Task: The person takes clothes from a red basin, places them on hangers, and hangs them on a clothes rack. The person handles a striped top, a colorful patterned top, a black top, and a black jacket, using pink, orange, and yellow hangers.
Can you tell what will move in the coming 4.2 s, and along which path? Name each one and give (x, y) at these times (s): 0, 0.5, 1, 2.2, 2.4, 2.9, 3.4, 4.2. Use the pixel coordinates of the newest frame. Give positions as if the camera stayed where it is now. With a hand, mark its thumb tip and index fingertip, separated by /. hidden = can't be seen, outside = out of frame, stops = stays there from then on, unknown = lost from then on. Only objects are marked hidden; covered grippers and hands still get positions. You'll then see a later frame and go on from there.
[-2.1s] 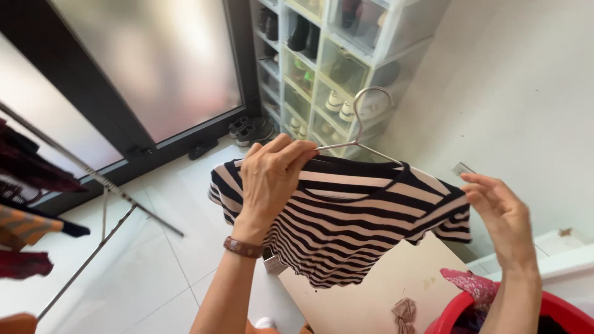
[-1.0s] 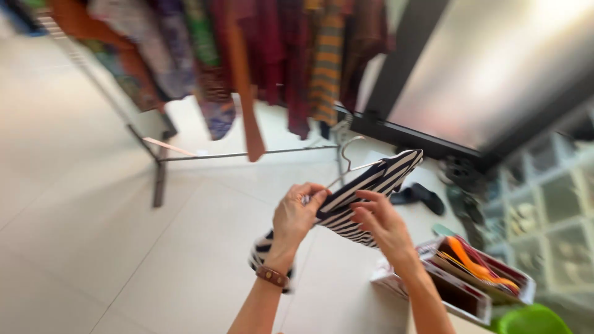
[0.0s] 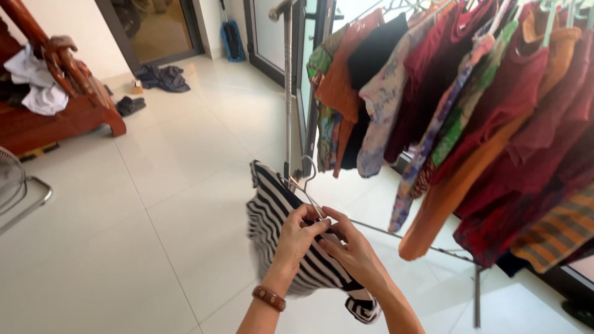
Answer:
black and white striped top: (292, 239) (275, 166) (271, 91) (327, 36) (334, 40) (349, 49) (339, 39) (339, 43)
metal wire hanger: (305, 190) (289, 88) (296, 28) outside outside outside outside hidden
left hand: (326, 221)/(324, 221) (298, 112)/(299, 115) (300, 52)/(302, 55) outside outside outside/(379, 2) (341, 64)/(354, 40) (341, 145)/(360, 142)
right hand: (321, 244)/(322, 210) (299, 130)/(303, 115) (289, 57)/(303, 50) outside outside (364, 13)/outside (355, 60)/(374, 47) (372, 142)/(381, 134)

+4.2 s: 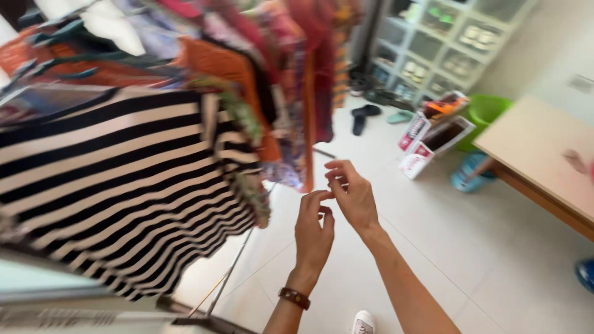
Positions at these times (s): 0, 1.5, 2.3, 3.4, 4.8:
thin yellow-orange hanger: hidden hidden (463, 87) (443, 101) (468, 85)
left hand: (329, 215)/(336, 192) (539, 97)/(552, 94) (463, 108)/(466, 104) (421, 110)/(421, 103) (427, 114)/(428, 106)
right hand: (330, 180)/(326, 168) (544, 103)/(542, 97) (478, 113)/(476, 109) (424, 114)/(429, 118) (463, 95)/(456, 98)

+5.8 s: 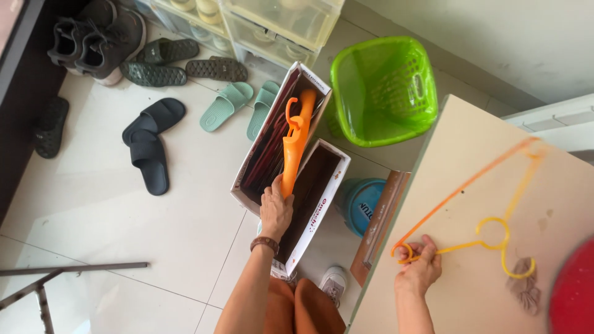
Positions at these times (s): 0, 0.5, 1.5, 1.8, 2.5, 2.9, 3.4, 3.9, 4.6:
thin yellow-orange hanger: (487, 213) (445, 224) stops
thick orange hanger: (295, 144) (331, 152) (328, 186) (294, 186) (280, 178) (281, 177) (319, 181) (341, 163) (537, 226)
pink plastic hanger: (271, 148) (271, 148) (271, 148) (271, 148) (271, 148) (263, 149) (254, 146) (301, 130) (587, 226)
pink plastic hanger: hidden hidden hidden hidden hidden (260, 151) (251, 148) (297, 133) (586, 228)
left hand: (288, 199)/(279, 178) (337, 237)/(324, 209) (246, 205)/(236, 181) (245, 193)/(233, 169) (247, 187)/(246, 172) (256, 176)/(250, 174) (245, 194)/(244, 200) (288, 205)/(289, 196) (528, 291)/(536, 270)
right hand: (428, 243)/(423, 238) (442, 246)/(457, 242) (282, 230)/(301, 221) (253, 230)/(280, 220) (254, 213)/(272, 209) (254, 212)/(274, 205) (275, 205)/(290, 207) (297, 210)/(307, 202) (475, 253)/(478, 250)

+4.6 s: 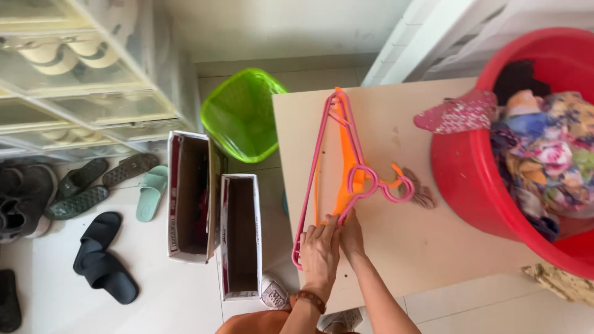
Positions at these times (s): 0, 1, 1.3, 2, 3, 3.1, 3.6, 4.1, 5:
thick orange hanger: (351, 181) (418, 210) stops
pink plastic hanger: (342, 176) (413, 176) (423, 176) (400, 205) stops
pink plastic hanger: (339, 178) (398, 176) (412, 177) (407, 199) stops
colorful floral garment: (548, 148) (548, 148) (548, 148) (547, 154) (570, 160) outside (576, 152) (574, 172) (529, 193)
left hand: (337, 231)/(335, 216) (421, 234)/(414, 219) (451, 238)/(437, 215) (551, 213)/(570, 165) outside outside outside/(591, 161) outside (443, 260)/(433, 246)
right hand: (330, 218)/(337, 213) (502, 316)/(486, 296) (586, 271)/(569, 260) (531, 179)/(522, 172) outside outside outside outside (498, 211)/(487, 199)

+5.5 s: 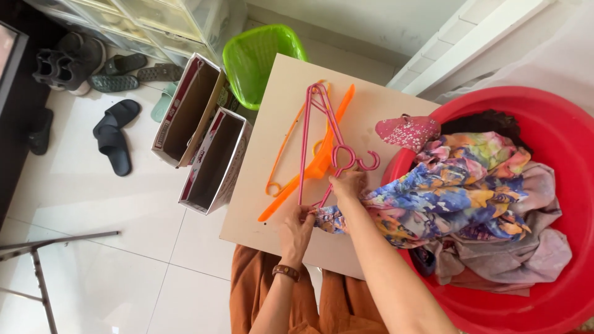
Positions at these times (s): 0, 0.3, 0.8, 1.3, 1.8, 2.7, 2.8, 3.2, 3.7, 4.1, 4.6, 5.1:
pink plastic hanger: (327, 151) (331, 149) (329, 144) (331, 108) (394, 144) (424, 168) (427, 166) (424, 167) (438, 159) (468, 151) (408, 152) (375, 228)
colorful floral garment: (445, 193) (445, 189) (442, 187) (447, 191) (419, 198) (407, 196) (406, 198) (410, 203) (440, 226) (459, 225) (468, 244) (424, 295)
left hand: (312, 215)/(315, 211) (317, 206)/(320, 203) (319, 201)/(323, 198) (320, 205)/(320, 206) (303, 179)/(303, 181) (303, 167)/(297, 168) (306, 171)/(297, 169) (304, 173)/(293, 167) (356, 188)/(363, 177) (392, 192)/(390, 181) (354, 228)/(348, 205) (299, 324)/(305, 298)
right hand: (337, 173)/(360, 170) (332, 187)/(346, 182) (330, 180)/(333, 179) (331, 163)/(337, 158) (437, 170)/(429, 165) (481, 162)/(472, 150) (482, 161)/(475, 153) (475, 161)/(468, 151) (459, 154)/(461, 141) (487, 129)/(502, 100) (359, 242)/(362, 221) (369, 293)/(369, 257)

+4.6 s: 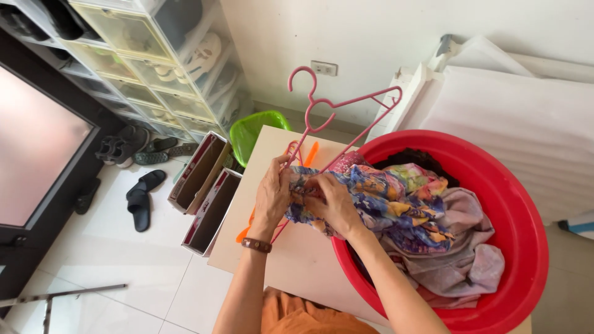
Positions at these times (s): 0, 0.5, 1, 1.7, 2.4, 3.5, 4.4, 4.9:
pink plastic hanger: (327, 132) (293, 160) (59, 270) outside outside outside outside outside
colorful floral garment: (371, 199) (336, 227) outside outside outside outside outside outside
left hand: (290, 172)/(289, 159) (242, 203)/(249, 194) outside outside outside outside outside outside
right hand: (304, 201)/(306, 186) (309, 243)/(314, 223) outside outside outside/(10, 298) outside outside outside

